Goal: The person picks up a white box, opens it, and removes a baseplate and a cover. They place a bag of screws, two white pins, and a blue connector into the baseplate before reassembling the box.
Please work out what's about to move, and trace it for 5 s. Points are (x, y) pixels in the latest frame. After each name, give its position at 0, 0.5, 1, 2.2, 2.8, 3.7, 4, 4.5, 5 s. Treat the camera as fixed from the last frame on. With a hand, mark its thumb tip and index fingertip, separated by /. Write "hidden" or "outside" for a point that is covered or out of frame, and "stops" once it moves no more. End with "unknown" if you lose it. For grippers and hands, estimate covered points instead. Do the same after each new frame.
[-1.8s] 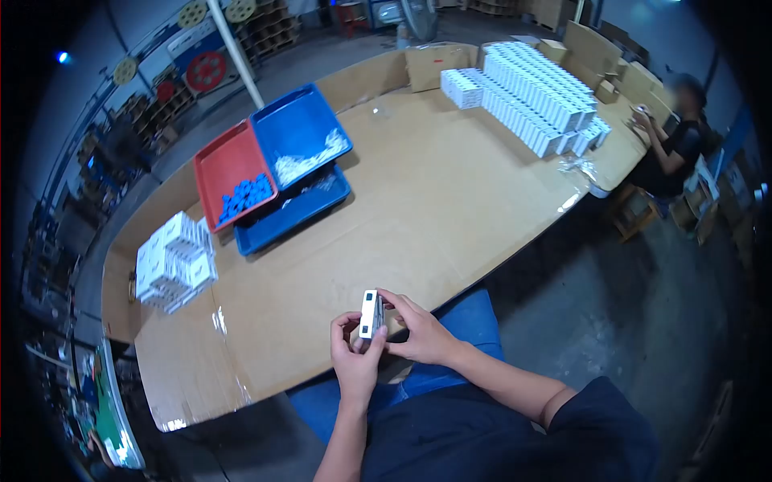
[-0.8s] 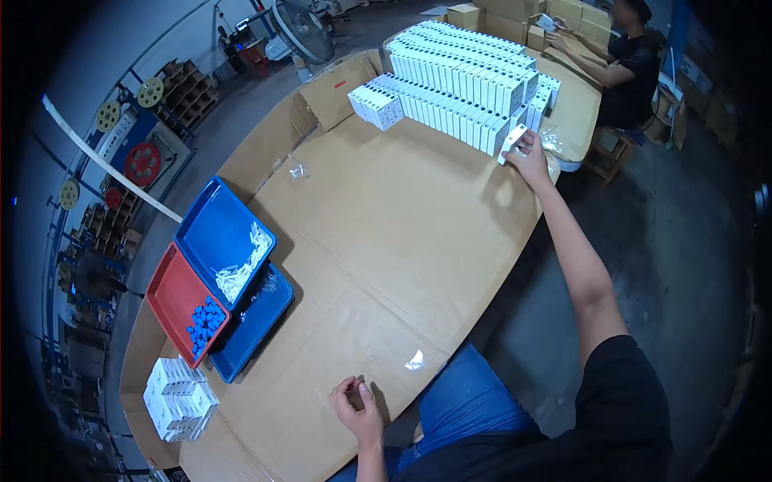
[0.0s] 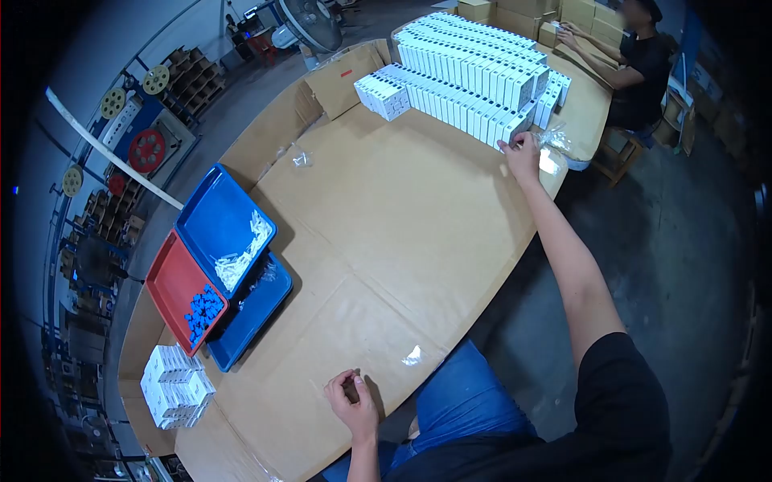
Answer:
white box with red logo: hidden hidden hidden hidden hidden (108, 357) (119, 373) (285, 424) (273, 403)
left hand: (358, 379)/(353, 375) (356, 393)/(354, 391) (282, 434)/(267, 430) (234, 438)/(215, 436) (236, 438)/(219, 434) (235, 441)/(218, 439) (238, 441)/(219, 440) (246, 415)/(286, 398) (267, 410)/(285, 390)
right hand: (499, 142)/(516, 139) (519, 190)/(518, 200) (397, 324)/(394, 319) (163, 376)/(163, 369) (164, 373)/(162, 367) (105, 350)/(105, 343) (115, 365)/(117, 361) (279, 405)/(279, 389) (271, 427)/(252, 395)

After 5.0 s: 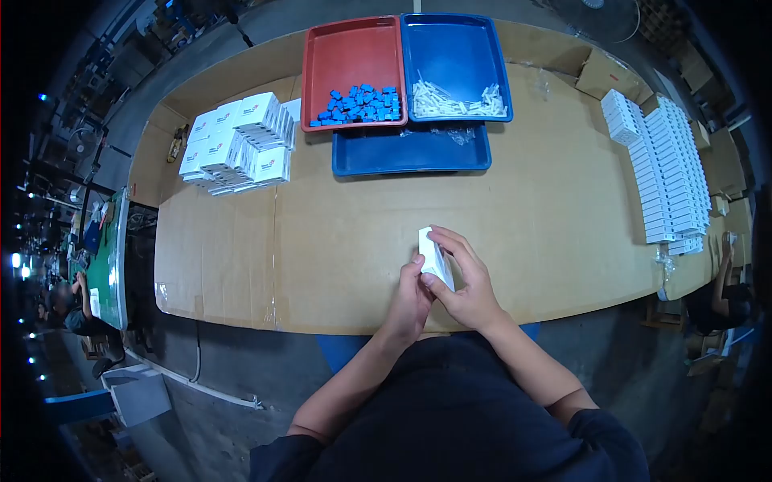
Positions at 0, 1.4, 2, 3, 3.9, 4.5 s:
white box with red logo: (434, 257) (417, 245) (401, 239) (394, 239) (388, 241) (384, 241)
left hand: (410, 255)/(437, 249) (404, 239)/(429, 238) (376, 227)/(407, 216) (382, 252)/(383, 216) (377, 253)/(374, 211) (391, 261)/(370, 210)
right hand: (422, 281)/(432, 236) (420, 273)/(415, 225) (427, 243)/(421, 214) (408, 278)/(403, 236) (405, 273)/(402, 232) (389, 254)/(388, 219)

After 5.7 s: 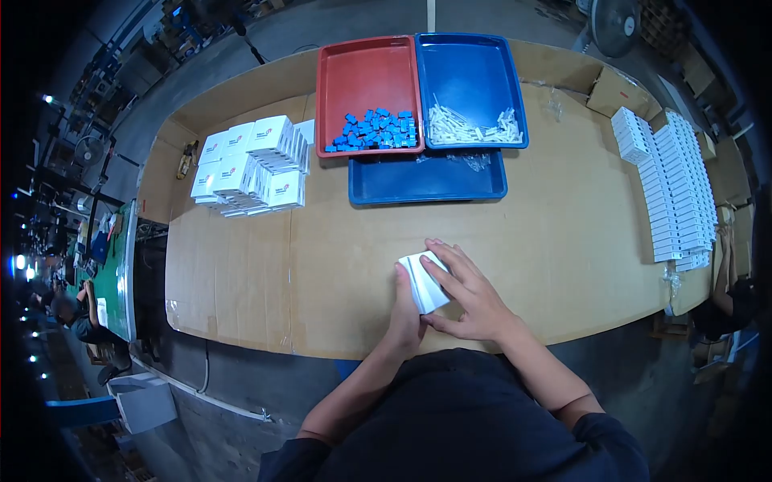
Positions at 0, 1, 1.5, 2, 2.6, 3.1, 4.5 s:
white box with red logo: (422, 282) (432, 277) (421, 274) (418, 276) (420, 279) (425, 277) (405, 288)
left hand: (395, 264)/(433, 255) (441, 282)/(410, 251) (411, 269)/(432, 270) (410, 273)/(429, 272) (411, 275)/(429, 275) (437, 302)/(402, 247) (384, 301)/(392, 250)
right hand: (426, 317)/(423, 260) (453, 272)/(436, 248) (436, 300)/(434, 269) (437, 299)/(433, 271) (437, 301)/(434, 274) (447, 273)/(434, 266) (421, 311)/(418, 277)

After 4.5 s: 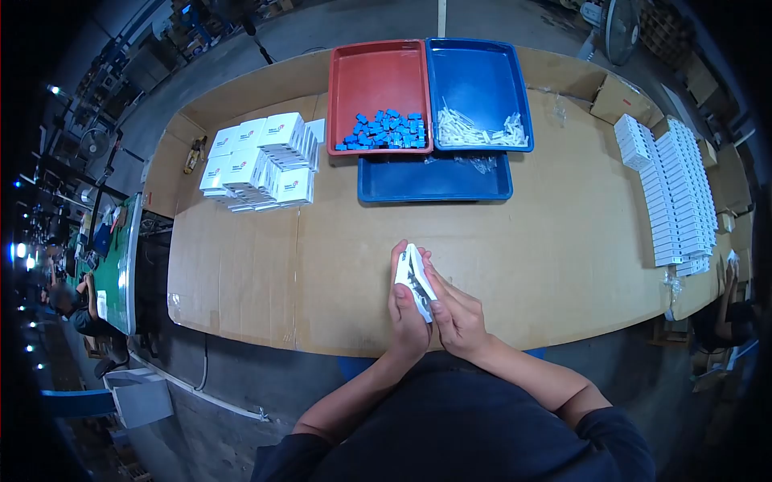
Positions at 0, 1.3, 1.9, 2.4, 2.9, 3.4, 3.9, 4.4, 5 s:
white box with red logo: (415, 281) (412, 285) (411, 268) (434, 286) (437, 293) (438, 298) (446, 273) (425, 274) (423, 277)
left hand: (395, 292)/(402, 245) (405, 300)/(407, 254) (415, 297)/(388, 236) (406, 263)/(445, 261) (408, 268)/(449, 270) (408, 270)/(454, 271) (445, 278)/(431, 246) (411, 267)/(432, 263) (411, 271)/(431, 273)
right hand: (430, 304)/(427, 270) (419, 295)/(420, 256) (433, 276)/(426, 251) (425, 318)/(420, 265) (426, 327)/(427, 271) (426, 333)/(429, 276) (472, 265)/(444, 245) (438, 299)/(433, 265) (438, 298)/(435, 270)

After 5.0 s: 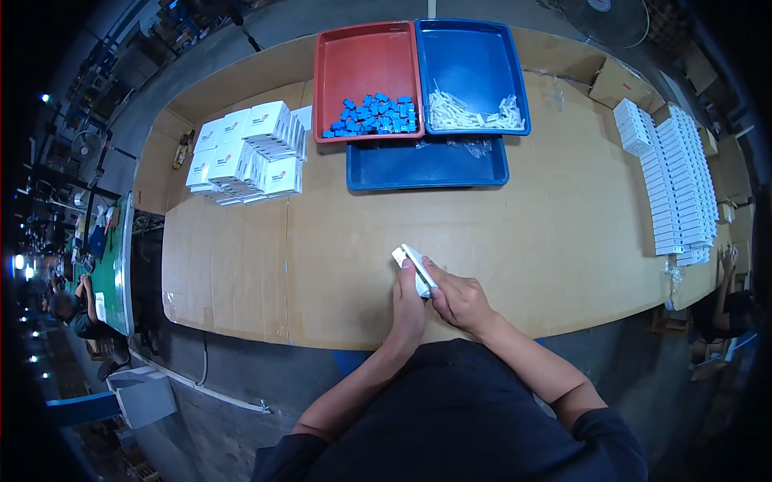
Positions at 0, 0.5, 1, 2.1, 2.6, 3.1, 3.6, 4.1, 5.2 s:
white box with red logo: (415, 269) (422, 260) (406, 255) (404, 260) (414, 260) (406, 270) (406, 279) (412, 266) (414, 261)
left hand: (403, 263)/(424, 263) (431, 286)/(402, 229) (390, 261)/(395, 225) (388, 276)/(394, 228) (421, 283)/(394, 226) (412, 287)/(400, 239) (391, 293)/(397, 246) (385, 252)/(417, 237) (402, 257)/(414, 243)
right hand: (431, 290)/(428, 262) (438, 261)/(424, 253) (415, 290)/(418, 245) (416, 289)/(414, 253) (427, 257)/(412, 246) (411, 278)/(409, 245) (411, 285)/(407, 250) (415, 298)/(422, 243) (432, 288)/(426, 254)

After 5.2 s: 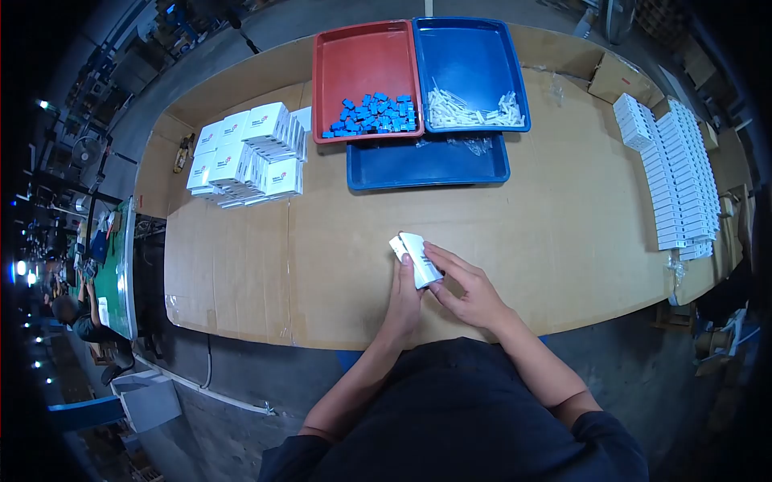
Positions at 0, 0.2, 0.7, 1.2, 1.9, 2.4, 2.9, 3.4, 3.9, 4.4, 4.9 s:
white box with red logo: (416, 259) (417, 258) (417, 262) (413, 266) (429, 262) (411, 257) (409, 261) (411, 266) (418, 263) (411, 276) (409, 278)
left hand: (404, 256)/(416, 242) (411, 259)/(421, 248) (414, 262)/(427, 255) (408, 270)/(424, 269) (418, 271)/(406, 231) (387, 267)/(398, 227) (388, 274)/(396, 232) (389, 267)/(403, 235) (425, 279)/(400, 225) (425, 293)/(398, 240) (399, 296)/(399, 244)
right hand: (434, 286)/(427, 252) (433, 287)/(430, 254) (434, 285)/(432, 258) (433, 288)/(429, 263) (434, 280)/(434, 242) (417, 292)/(421, 251) (418, 295)/(421, 259) (421, 293)/(424, 260) (435, 259)/(420, 248) (411, 283)/(412, 248) (416, 286)/(411, 253)

